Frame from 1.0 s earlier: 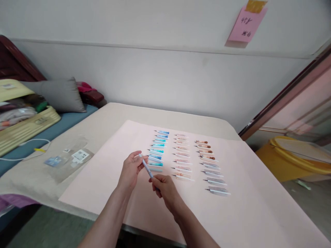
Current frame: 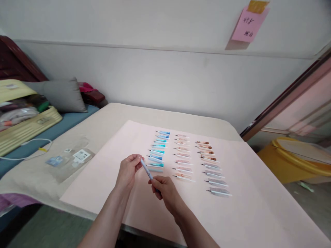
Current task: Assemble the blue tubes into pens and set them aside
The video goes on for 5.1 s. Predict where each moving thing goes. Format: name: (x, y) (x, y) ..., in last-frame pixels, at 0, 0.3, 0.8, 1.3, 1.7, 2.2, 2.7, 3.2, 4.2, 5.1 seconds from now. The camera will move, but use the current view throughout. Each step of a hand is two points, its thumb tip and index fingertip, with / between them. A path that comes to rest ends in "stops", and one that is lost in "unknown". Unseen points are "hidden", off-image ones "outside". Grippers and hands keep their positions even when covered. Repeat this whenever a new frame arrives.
blue pen: (148, 172) (148, 173) (148, 167) (146, 168) (147, 167) (151, 171) (153, 172) (120, 158) (100, 169) (100, 169)
left hand: (141, 156)/(142, 157) (141, 156)/(143, 157) (145, 157)/(147, 160) (143, 157)/(145, 159) (146, 158)/(147, 159) (151, 160)/(153, 159) (156, 169)/(157, 168) (117, 162)/(121, 161) (135, 163)/(136, 163) (145, 173)/(150, 172)
right hand: (152, 180)/(149, 185) (152, 180)/(149, 185) (160, 170)/(152, 176) (152, 186)/(149, 174) (154, 186)/(149, 179) (154, 185)/(155, 181) (155, 182)/(157, 180) (156, 182)/(155, 180) (155, 187)/(153, 188) (164, 179)/(158, 172)

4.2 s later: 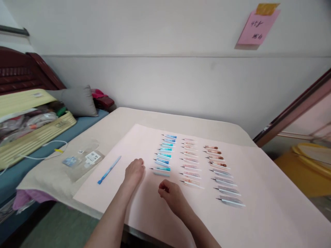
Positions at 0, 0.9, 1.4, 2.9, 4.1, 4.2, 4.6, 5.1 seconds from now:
pale aqua pen front tube: (161, 174) (161, 177) (160, 182) (144, 168) (147, 168) (147, 168) (147, 167) (155, 168)
left hand: (142, 166)/(143, 166) (152, 177)/(157, 176) (153, 176)/(156, 179) (140, 169)/(143, 170) (143, 167)/(146, 168) (143, 166)/(147, 167) (143, 166)/(147, 166) (150, 168)/(156, 167)
right hand: (162, 191)/(160, 192) (171, 184)/(165, 176) (172, 182)/(168, 178) (173, 182)/(168, 181) (168, 182)/(167, 184) (168, 181)/(167, 184) (168, 181)/(166, 184) (170, 179)/(168, 182)

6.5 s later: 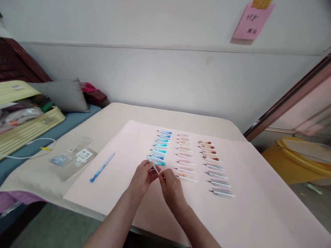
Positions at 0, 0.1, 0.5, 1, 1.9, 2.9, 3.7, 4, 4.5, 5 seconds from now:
pale aqua pen front tube: (153, 164) (150, 163) (133, 157) (134, 158) (135, 157) (141, 156) (145, 155) stops
thin pen refill: (157, 172) (156, 170) (140, 161) (141, 161) (142, 161) hidden hidden hidden hidden hidden
teal pen rear tube: (160, 164) (160, 164) (157, 164) (155, 169) (151, 169) (152, 168) (153, 167) (151, 169) stops
left hand: (154, 162)/(154, 163) (152, 162)/(152, 163) (135, 157)/(133, 157) (137, 158)/(135, 158) (139, 156)/(136, 157) (146, 157)/(145, 158) (150, 159)/(150, 159) (149, 157)/(148, 161) (150, 159)/(152, 158) (148, 159)/(149, 155)
right hand: (162, 175)/(160, 178) (160, 174)/(160, 178) (166, 173)/(161, 163) (163, 173)/(159, 172) (158, 173)/(155, 174) (160, 173)/(156, 174) (157, 173)/(154, 174) (156, 174)/(153, 176) (155, 174)/(156, 180) (155, 174)/(154, 180)

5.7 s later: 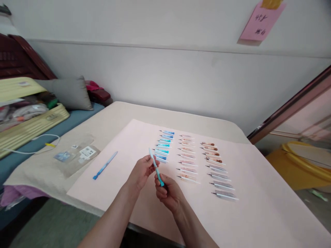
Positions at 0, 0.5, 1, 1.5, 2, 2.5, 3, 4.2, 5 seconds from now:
pale aqua pen front tube: (152, 156) (147, 155) (150, 155) (151, 155) (149, 155) (148, 156) (149, 156) (143, 152) (115, 156)
teal pen rear tube: (159, 176) (156, 175) (157, 175) (158, 175) (157, 175) (156, 176) (156, 176) (148, 173) (103, 173)
left hand: (154, 158)/(156, 159) (152, 156)/(154, 159) (153, 156)/(155, 158) (151, 156)/(154, 155) (152, 157)/(153, 156) (152, 158)/(151, 155) (152, 158)/(149, 152) (146, 156)/(145, 152) (111, 160)/(115, 160)

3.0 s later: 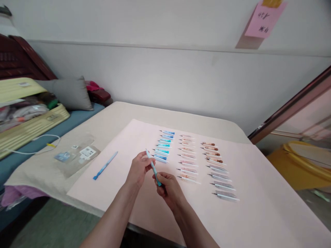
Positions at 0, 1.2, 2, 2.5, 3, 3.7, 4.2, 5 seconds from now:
pale aqua pen front tube: (149, 156) (143, 153) (115, 156) (114, 161) (114, 160) (114, 155) (114, 158) (114, 158)
teal pen rear tube: (157, 176) (149, 173) (103, 173) stops
pale blue pen front tube: (161, 161) (161, 161) (161, 161) (161, 161) (161, 161) (161, 161) (161, 161) (156, 165)
left hand: (152, 158)/(150, 152) (146, 156)/(146, 152) (111, 160)/(115, 160) (129, 158)/(130, 159) (124, 164)/(124, 161) (120, 160)/(119, 160) (137, 157)/(136, 158) (145, 162)/(143, 164)
right hand: (157, 173)/(154, 178) (159, 170)/(154, 175) (157, 175)/(154, 176) (157, 175)/(155, 177) (156, 176)/(154, 178) (161, 172)/(158, 174) (173, 168)/(170, 164) (164, 169)/(163, 168)

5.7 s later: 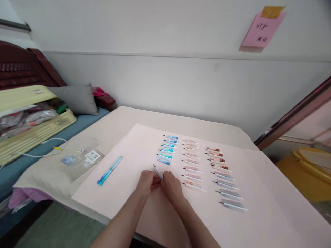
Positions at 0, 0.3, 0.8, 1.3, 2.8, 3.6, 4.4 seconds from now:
pale blue pen front tube: (158, 174) (158, 176) (153, 172) (149, 169) (160, 166) (135, 158) (124, 155)
thin pen refill: (159, 173) (160, 174) (159, 176) (158, 175) (164, 174) (143, 162) (134, 157)
left hand: (159, 172)/(160, 174) (159, 174)/(160, 175) (157, 171)/(157, 173) (148, 167)/(147, 166) (163, 168)/(163, 172) (141, 159)/(139, 159) (133, 154)/(131, 155)
right hand: (165, 179)/(164, 177) (165, 182)/(163, 179) (162, 179)/(160, 176) (165, 181)/(164, 182) (168, 178)/(168, 183) (172, 174)/(169, 175) (159, 163)/(160, 162)

